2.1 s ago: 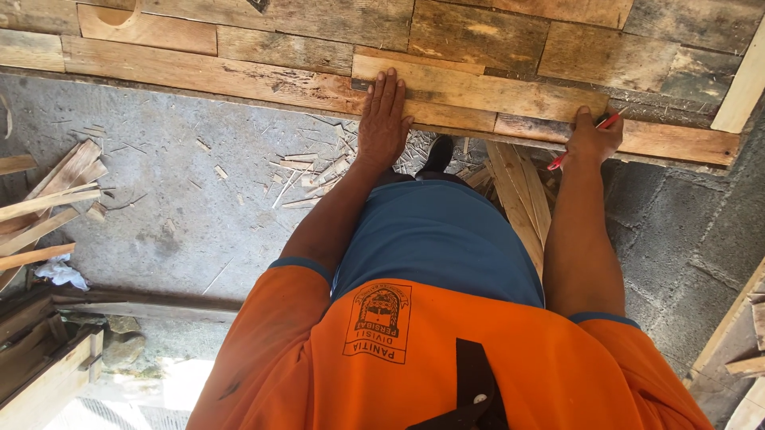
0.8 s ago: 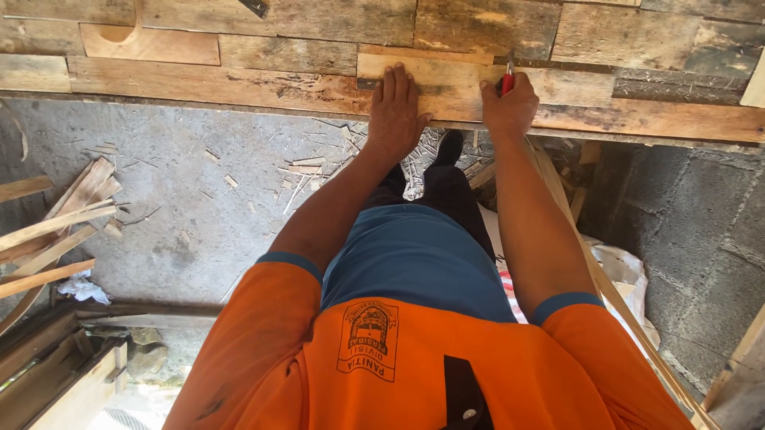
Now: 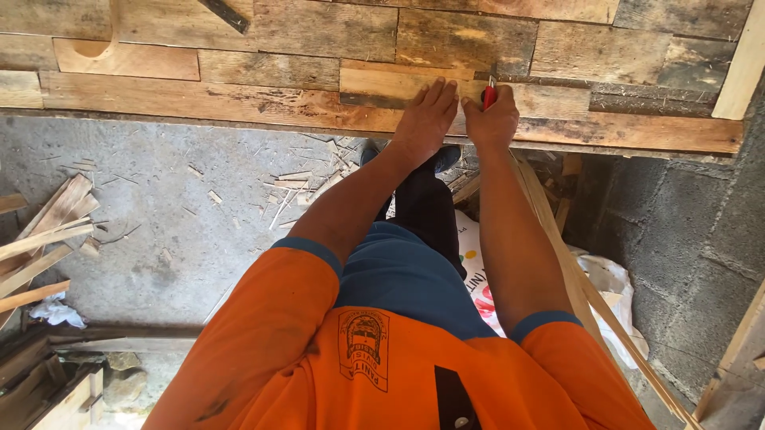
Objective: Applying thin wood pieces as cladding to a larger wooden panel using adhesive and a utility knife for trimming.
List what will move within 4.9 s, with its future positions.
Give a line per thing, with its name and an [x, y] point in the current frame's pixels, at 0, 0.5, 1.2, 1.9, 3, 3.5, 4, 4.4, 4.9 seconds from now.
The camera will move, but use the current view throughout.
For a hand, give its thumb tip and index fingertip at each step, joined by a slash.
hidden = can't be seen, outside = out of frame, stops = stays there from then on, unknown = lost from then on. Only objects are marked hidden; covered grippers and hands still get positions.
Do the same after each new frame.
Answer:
red utility knife: [489, 96] [476, 111] [470, 112] [467, 113] [466, 128] [465, 141] [469, 117] stops
right hand: [466, 99]/[492, 95] [471, 124]/[486, 96] [470, 124]/[477, 103] [470, 127]/[471, 105] [467, 142]/[470, 122] [465, 153]/[470, 131] [469, 136]/[477, 112] [469, 128]/[475, 104] [467, 129]/[474, 104]

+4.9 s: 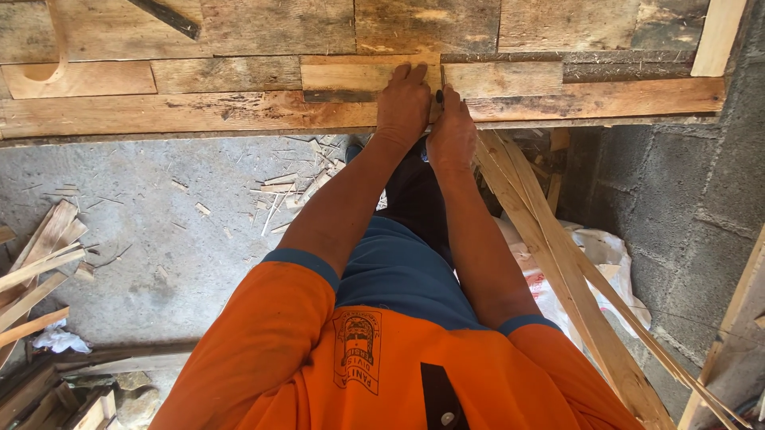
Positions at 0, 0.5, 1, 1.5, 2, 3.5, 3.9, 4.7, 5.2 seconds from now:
red utility knife: [441, 96] [441, 90] [439, 97] [438, 111] [440, 124] [437, 90] [436, 103] [563, 78] [596, 58]
thin wood strip with dark-stained edge: [400, 81] [397, 82] [394, 83] [395, 81] [399, 77] [394, 85] [393, 82] [391, 79] [376, 76]
left hand: [423, 96]/[422, 92] [424, 95]/[422, 81] [418, 98]/[418, 83] [424, 99]/[419, 90] [426, 96]/[421, 83] [419, 96]/[417, 79] [422, 95]/[418, 85] [418, 99]/[430, 66] [422, 92]/[431, 66]
right hand: [444, 113]/[448, 86] [448, 111]/[444, 88] [447, 112]/[442, 101] [447, 127]/[441, 106] [443, 141]/[444, 118] [442, 103]/[440, 79] [445, 118]/[439, 95] [550, 87]/[563, 79] [574, 62]/[575, 69]

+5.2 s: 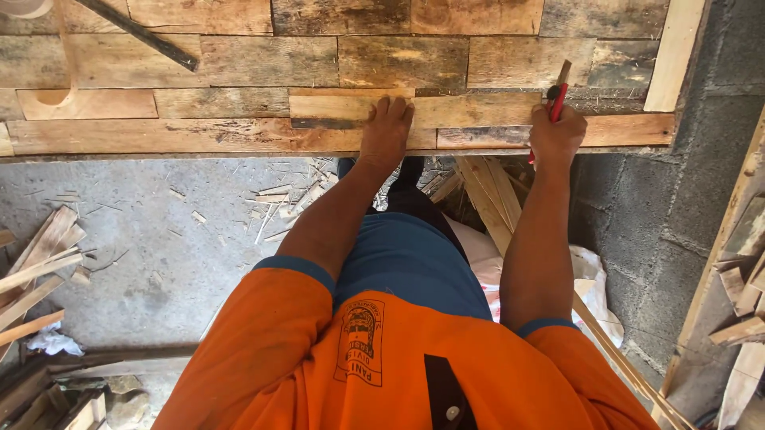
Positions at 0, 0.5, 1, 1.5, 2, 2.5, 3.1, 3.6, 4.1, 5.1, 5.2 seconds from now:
red utility knife: [557, 104] [510, 111] [550, 173] [555, 123] [458, 64] [426, 53] [421, 54] [418, 57] [450, 16] [477, 30] [477, 30]
pale wood strip offcut: [476, 110] [459, 110] [478, 144] [480, 74] [381, 61] [355, 69] [354, 73] [353, 76] [388, 23] hidden hidden
left hand: [401, 128]/[409, 106] [400, 131]/[411, 107] [402, 127]/[411, 104] [400, 130]/[404, 106] [395, 136]/[371, 102] [382, 129]/[348, 97] [382, 129]/[348, 96] [382, 131]/[349, 97] [380, 134]/[347, 99] [338, 125]/[323, 106] [337, 131]/[318, 112]
right hand: [538, 106]/[539, 112] [495, 114]/[502, 114] [530, 173]/[534, 177] [534, 115]/[545, 109] [439, 75]/[447, 69] [412, 69]/[421, 66] [410, 73]/[418, 68] [413, 70]/[421, 69] [436, 34]/[440, 32] [412, 119]/[415, 95] [410, 130]/[412, 97]

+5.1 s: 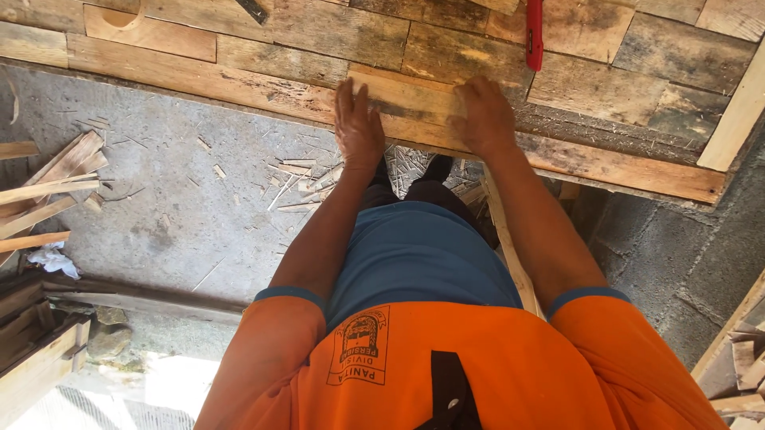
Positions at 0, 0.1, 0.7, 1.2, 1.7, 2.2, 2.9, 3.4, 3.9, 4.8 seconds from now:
thin wood strip with dark-stained edge: [406, 96] [408, 95] [406, 104] [499, 113] [542, 115] [533, 113] [540, 151] [509, 100] [550, 97] [526, 101]
left hand: [375, 109]/[365, 86] [372, 114]/[358, 91] [358, 112]/[353, 92] [433, 108]/[426, 105] [448, 136]/[459, 112] [440, 137]/[455, 114] [524, 130]/[527, 119] [470, 104]/[463, 107] [482, 151]/[482, 140] [466, 149]/[464, 117]
right hand: [450, 117]/[458, 93] [446, 127]/[455, 95] [451, 122]/[460, 103] [557, 120]/[563, 115] [595, 124]/[603, 116] [584, 118]/[591, 112] [556, 100]/[601, 57] [570, 129]/[580, 121] [606, 123]/[612, 116] [582, 117]/[586, 111]

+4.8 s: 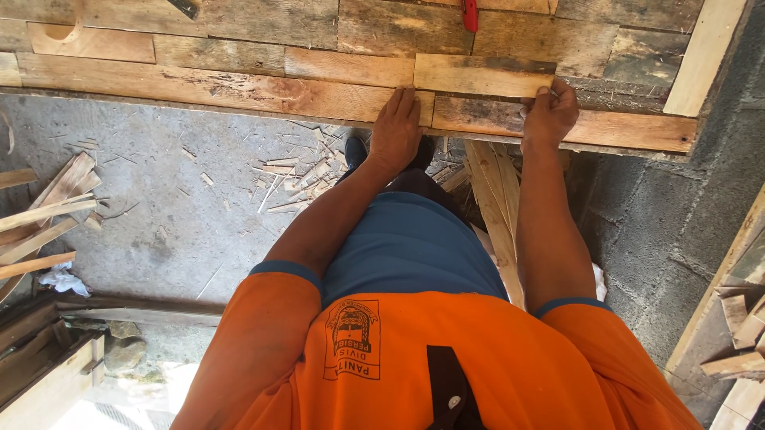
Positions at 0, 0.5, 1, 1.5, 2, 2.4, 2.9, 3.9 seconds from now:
red utility knife: [470, 12] [470, 12] [470, 12] [470, 12] [470, 12] [470, 12] [470, 12] outside
right hand: [543, 85]/[547, 79] [543, 87]/[547, 81] [543, 88]/[546, 82] [541, 91]/[544, 86] [540, 94]/[545, 92] [543, 94]/[543, 90] [548, 94]/[551, 88] outside

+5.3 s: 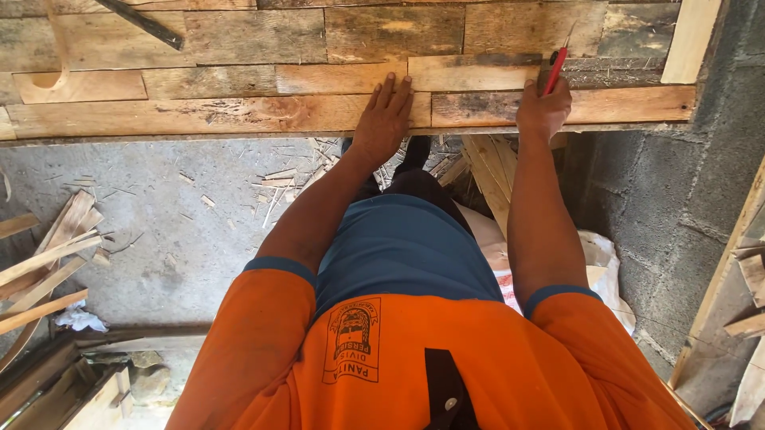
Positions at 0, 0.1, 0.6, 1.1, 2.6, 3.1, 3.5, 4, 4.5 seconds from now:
red utility knife: [553, 72] [552, 70] [543, 70] [543, 69] [430, 115] [428, 115] [426, 111] [430, 110] [434, 116]
left hand: [412, 122]/[410, 90] [413, 121]/[410, 89] [413, 123]/[422, 90] [420, 137]/[434, 103] [411, 137]/[432, 103] [406, 133]/[430, 104] [409, 137]/[428, 107] [399, 134]/[420, 104] [416, 82]/[404, 61]
right hand: [530, 80]/[542, 82] [527, 80]/[541, 81] [522, 82]/[539, 75] [522, 81]/[541, 75] [434, 139]/[440, 105] [431, 140]/[439, 106] [430, 144]/[433, 102] [436, 135]/[440, 102] [438, 140]/[442, 107]

